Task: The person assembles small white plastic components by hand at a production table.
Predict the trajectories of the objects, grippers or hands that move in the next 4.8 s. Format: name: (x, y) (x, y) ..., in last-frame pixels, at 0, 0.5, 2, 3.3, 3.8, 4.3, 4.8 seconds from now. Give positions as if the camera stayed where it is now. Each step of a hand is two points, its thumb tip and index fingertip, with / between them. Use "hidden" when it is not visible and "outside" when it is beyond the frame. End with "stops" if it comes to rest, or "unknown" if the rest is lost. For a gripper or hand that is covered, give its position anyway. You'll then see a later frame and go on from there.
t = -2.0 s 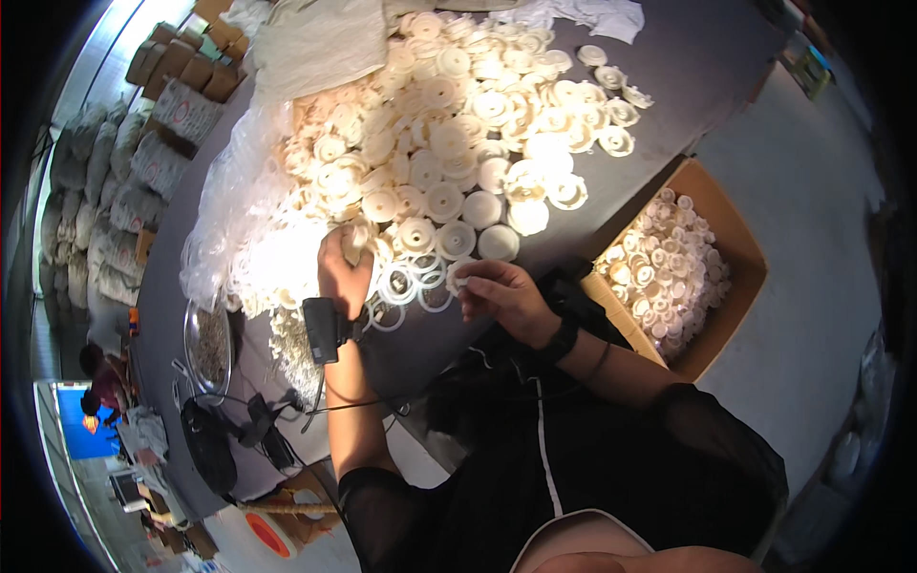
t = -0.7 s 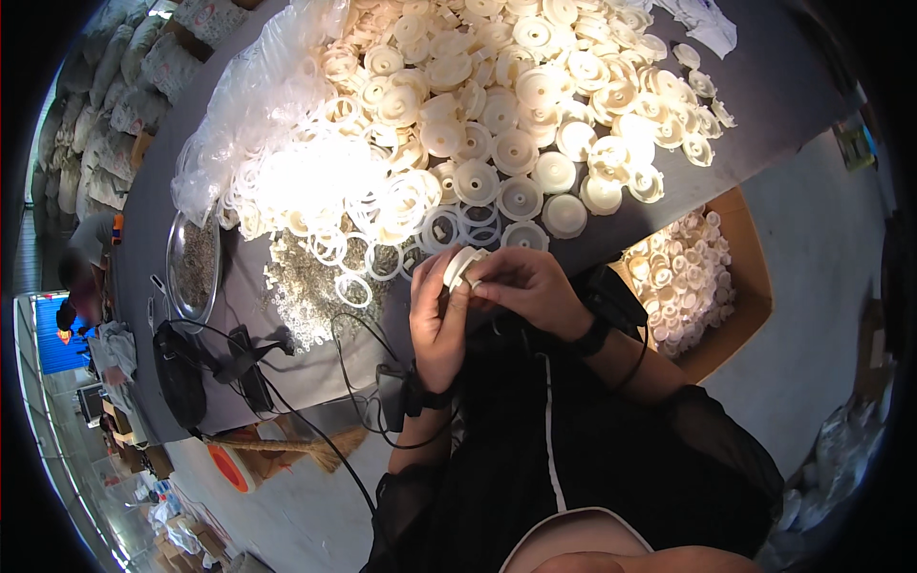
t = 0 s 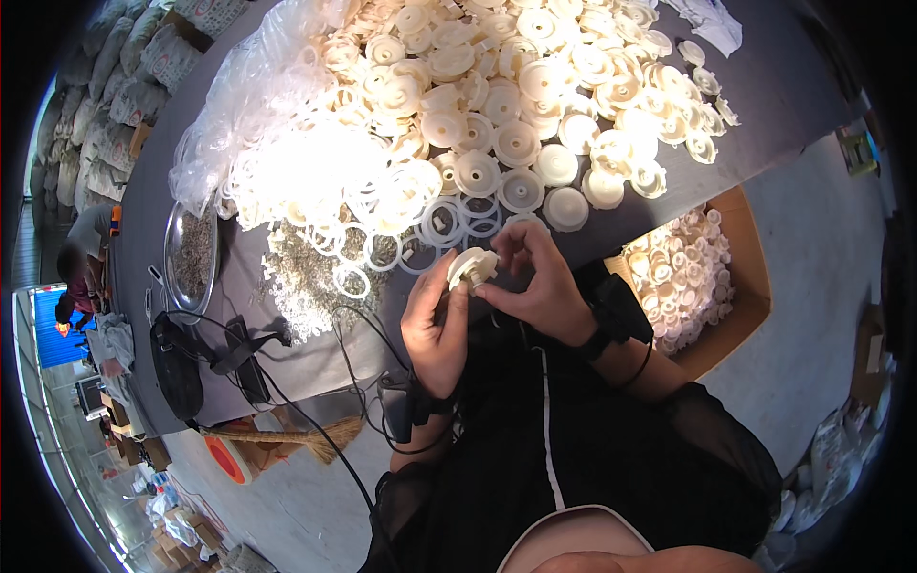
white round plastic cap: (471, 269) (472, 288) (450, 288) (462, 296) (446, 290) (449, 290) (458, 296)
left hand: (462, 287)/(452, 254) (461, 303)/(451, 271) (452, 304)/(427, 273) (455, 309)/(439, 280) (452, 305)/(424, 273) (449, 307)/(420, 279) (456, 313)/(432, 286)
right hand: (487, 277)/(490, 248) (479, 304)/(472, 273) (471, 310)/(465, 289) (467, 309)/(460, 280) (469, 304)/(459, 289) (466, 308)/(462, 293) (469, 308)/(458, 272)

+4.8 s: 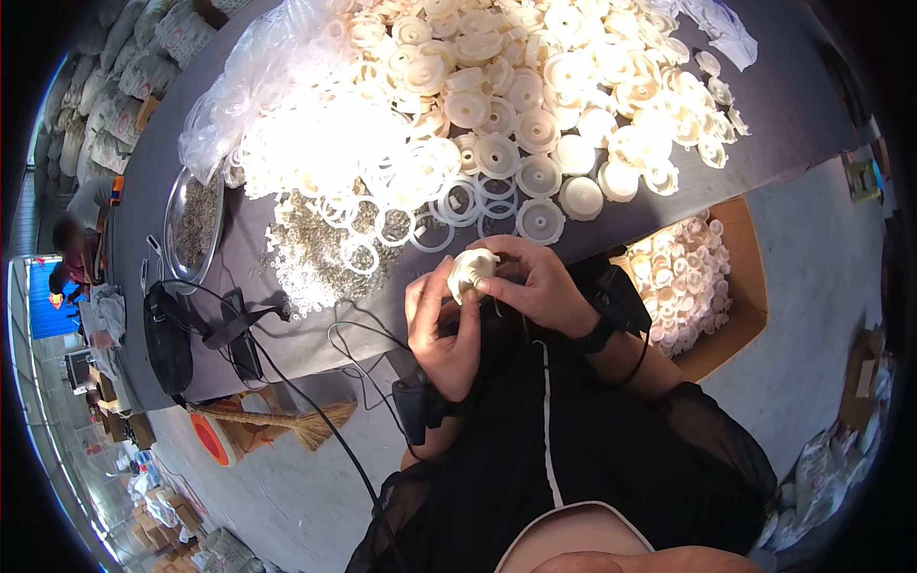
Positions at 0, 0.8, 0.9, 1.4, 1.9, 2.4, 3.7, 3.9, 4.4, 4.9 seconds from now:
white round plastic cap: (471, 274) (459, 265) (458, 264) (459, 261) (463, 258) (466, 261) (481, 263) (467, 277) (459, 302) (455, 310)
left hand: (467, 292)/(446, 261) (461, 286)/(431, 253) (459, 285)/(430, 252) (460, 281)/(434, 250) (460, 280)/(438, 251) (461, 283)/(441, 253) (305, 322)/(302, 319) (321, 319)/(317, 317) stops
right hand: (481, 287)/(472, 251) (482, 281)/(472, 250) (483, 283)/(471, 267) (477, 288)/(469, 271) (484, 269)/(480, 259) (483, 275)/(477, 265) (489, 261)/(466, 254) (474, 273)/(453, 268) (464, 301)/(453, 282) (461, 312)/(449, 292)

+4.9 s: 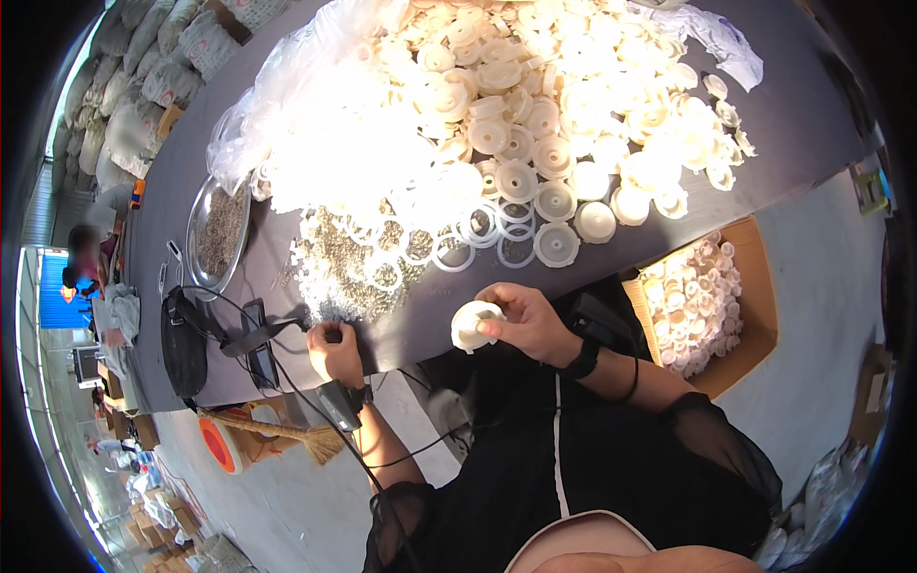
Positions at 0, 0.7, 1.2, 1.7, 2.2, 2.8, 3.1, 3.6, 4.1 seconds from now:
white round plastic cap: (476, 325) (455, 323) (497, 355) (503, 353) (506, 345) (513, 256) (541, 126) (552, 142) (552, 142)
left hand: (341, 325)/(337, 329) (345, 325)/(342, 318) (477, 335)/(480, 324) (482, 342)/(490, 332) (504, 364)/(500, 320) (494, 327)/(479, 290) (450, 316)/(443, 299) (450, 254)/(444, 247) (491, 272)/(488, 262)
right hand: (481, 327)/(470, 308) (476, 331)/(471, 306) (514, 348)/(505, 337) (518, 342)/(510, 331) (517, 337)/(515, 326) (517, 258)/(520, 236) (539, 166)/(543, 134) (500, 262)/(494, 249) (508, 259)/(495, 248)

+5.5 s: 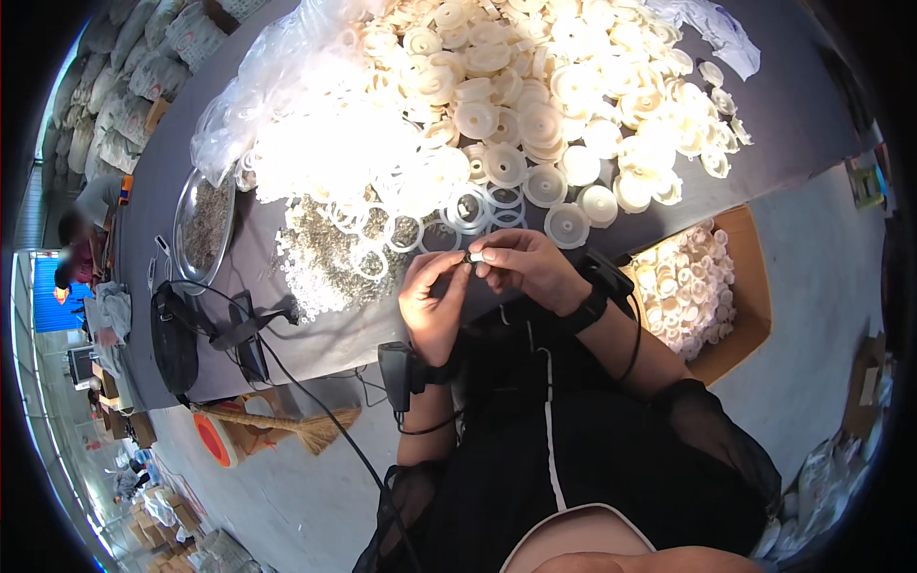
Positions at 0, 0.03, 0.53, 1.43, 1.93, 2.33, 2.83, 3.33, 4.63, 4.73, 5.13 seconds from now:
white round plastic cap: hidden hidden hidden (474, 201) (473, 230) (481, 245) (483, 276) (475, 276) (469, 327) (478, 328) (481, 328)
small white plastic valve pin: (477, 258) (476, 257) (486, 244) (495, 205) (477, 241) hidden hidden hidden hidden hidden hidden
left hand: (464, 270)/(460, 255) (464, 270)/(461, 255) (465, 252)/(463, 241) (442, 211)/(445, 179) (456, 252)/(451, 221) (468, 267)/(460, 235) (466, 301)/(460, 274) (338, 310)/(332, 310) (444, 315)/(446, 305) (449, 314)/(454, 302) (453, 320)/(459, 306)
right hand: (489, 251)/(473, 250) (489, 252)/(473, 251) (498, 244)/(486, 236) (509, 212)/(499, 196) (490, 247)/(482, 235) (494, 252)/(493, 214) (485, 277)/(473, 256) (478, 273)/(461, 262) (484, 322)/(471, 310) (491, 323)/(474, 312) (497, 323)/(480, 309)

